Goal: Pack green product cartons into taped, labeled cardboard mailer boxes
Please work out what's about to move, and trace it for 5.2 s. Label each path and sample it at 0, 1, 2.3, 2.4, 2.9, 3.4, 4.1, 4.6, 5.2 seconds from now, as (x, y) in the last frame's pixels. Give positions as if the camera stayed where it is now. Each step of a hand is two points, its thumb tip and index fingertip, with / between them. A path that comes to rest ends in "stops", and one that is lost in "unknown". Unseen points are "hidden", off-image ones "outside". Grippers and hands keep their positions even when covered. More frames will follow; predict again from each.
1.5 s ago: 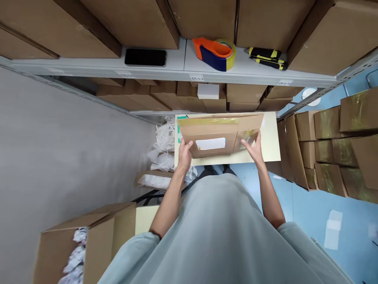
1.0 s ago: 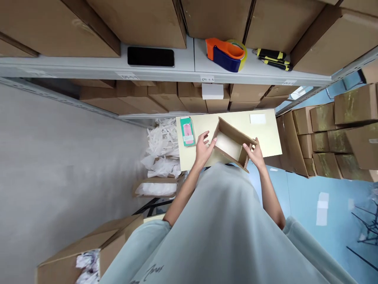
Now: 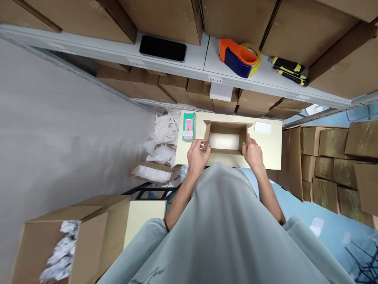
small brown cardboard mailer box: (226, 138) (226, 135) (225, 135) (226, 136) (231, 143) (220, 140) (215, 136) (220, 140) (229, 137)
left hand: (207, 145)/(207, 143) (212, 141)/(211, 137) (207, 129)/(204, 122) (208, 130)/(204, 123) (211, 137)/(206, 128) unknown
right hand: (243, 142)/(245, 134) (234, 152)/(237, 142) (238, 133)/(237, 133) (238, 133)/(237, 133) (242, 140)/(241, 139) (236, 136)/(236, 135) (240, 136)/(242, 136) (243, 137)/(244, 138) (242, 136)/(243, 132)

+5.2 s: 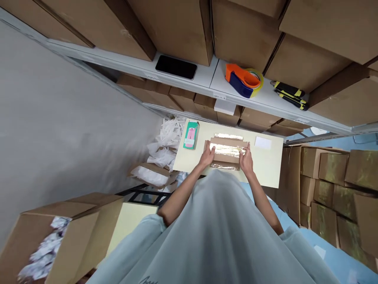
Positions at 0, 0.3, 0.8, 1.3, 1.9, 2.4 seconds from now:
small brown cardboard mailer box: (227, 151) (227, 151) (217, 160) stops
orange and blue tape dispenser: (243, 80) (243, 80) (239, 77) (238, 90) (213, 147) (213, 159)
left hand: (215, 145)/(209, 140) (215, 145)/(209, 139) (229, 99)/(230, 86) (223, 120)/(225, 113) (201, 162)/(204, 156) (198, 158)/(198, 149)
right hand: (241, 151)/(243, 146) (242, 151)/(241, 149) (241, 88)/(246, 78) (231, 105)/(236, 97) (202, 157)/(201, 151) (210, 171)/(214, 163)

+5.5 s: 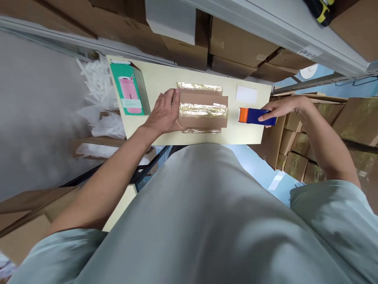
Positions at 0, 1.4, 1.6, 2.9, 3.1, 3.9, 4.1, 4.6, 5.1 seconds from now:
small brown cardboard mailer box: (202, 110) (195, 127) (195, 127) (198, 116) (191, 117) (189, 109) (184, 106) (178, 112) (185, 117)
orange and blue tape dispenser: (258, 117) outside outside outside stops
left hand: (192, 128)/(179, 91) (239, 66)/outside (223, 60)/outside (180, 107)/(172, 117) (163, 117)/(166, 118) (160, 105)/(162, 96) (148, 106)/(154, 98) (133, 115)/(140, 107) (159, 118)/(164, 115)
right hand: (255, 115)/(267, 116) outside outside unknown

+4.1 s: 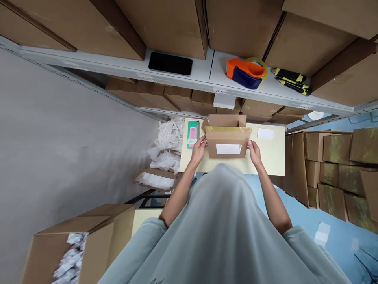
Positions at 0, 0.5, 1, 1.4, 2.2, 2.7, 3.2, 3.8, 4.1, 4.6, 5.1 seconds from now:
small brown cardboard mailer box: (227, 139) (225, 142) (227, 145) (234, 147) (218, 175) (146, 264) outside (112, 282) stops
left hand: (205, 141)/(208, 137) (199, 145)/(202, 142) (212, 147)/(214, 146) (216, 156)/(210, 145) (201, 181)/(188, 172) (152, 268)/(141, 266) unknown
right hand: (249, 142)/(245, 141) (246, 149)/(244, 148) (232, 151)/(232, 149) (252, 152)/(254, 147) (238, 169)/(244, 160) (154, 255)/(150, 251) (128, 257)/(124, 252) (96, 261)/(101, 247) (45, 280)/(44, 273) (84, 271)/(85, 263) (83, 271)/(84, 265)

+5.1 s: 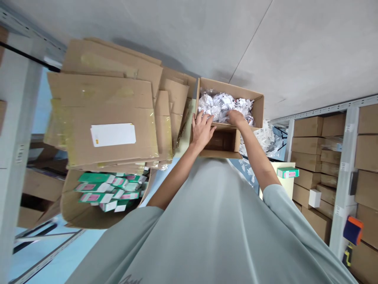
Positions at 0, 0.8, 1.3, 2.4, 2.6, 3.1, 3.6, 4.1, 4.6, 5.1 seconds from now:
small brown cardboard mailer box: (220, 142) (220, 142) (220, 142) (220, 142) (220, 142) (220, 142) (220, 142) (220, 142) (218, 142) (219, 151)
crumpled white paper wad: hidden (231, 139) (212, 139) stops
crumpled white paper wad: hidden hidden hidden (225, 141) (232, 138) (266, 204) stops
crumpled white paper wad: hidden hidden hidden hidden hidden hidden hidden (229, 130) (263, 190) (263, 190)
left hand: (214, 127)/(215, 117) (214, 127)/(213, 116) (214, 126)/(212, 116) (215, 127)/(213, 117) (215, 126)/(213, 117) (214, 126)/(212, 117) (214, 126)/(213, 117) (216, 126)/(214, 116) (200, 133)/(193, 120) (198, 146)/(193, 137)
right hand: (229, 120)/(226, 116) (237, 143)/(236, 142) (240, 137)/(237, 137) (228, 141)/(228, 140) (233, 141)/(235, 138) (233, 106)/(233, 101) (231, 109)/(233, 102) (226, 134)/(227, 128) (232, 144)/(236, 141) (243, 159)/(241, 160)

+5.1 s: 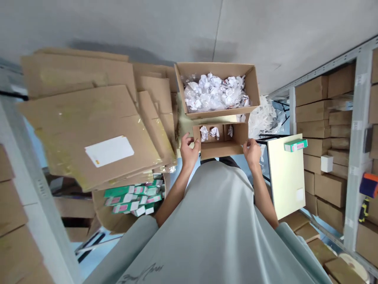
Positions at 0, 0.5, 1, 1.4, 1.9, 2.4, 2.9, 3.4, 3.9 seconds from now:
small brown cardboard mailer box: (220, 140) (261, 158) (297, 185) (297, 177) stops
green and pink product carton: (296, 145) (296, 145) (296, 145) (296, 145) (296, 145) (298, 143) (325, 173) (318, 179) (298, 177)
left hand: (197, 140)/(189, 132) (250, 148)/(247, 141) (297, 167)/(293, 164) (296, 161)/(294, 159) (286, 153)/(287, 141) (294, 148)/(295, 142) (310, 168)/(320, 162) (307, 174)/(316, 171) (294, 169)/(301, 170)
right hand: (246, 143)/(245, 144) (280, 175)/(276, 175) (307, 207)/(301, 205) (303, 196)/(298, 195) (313, 195)/(308, 193) (322, 194)/(316, 191) (354, 195)/(344, 188) (335, 194)/(328, 187) (302, 185)/(298, 183)

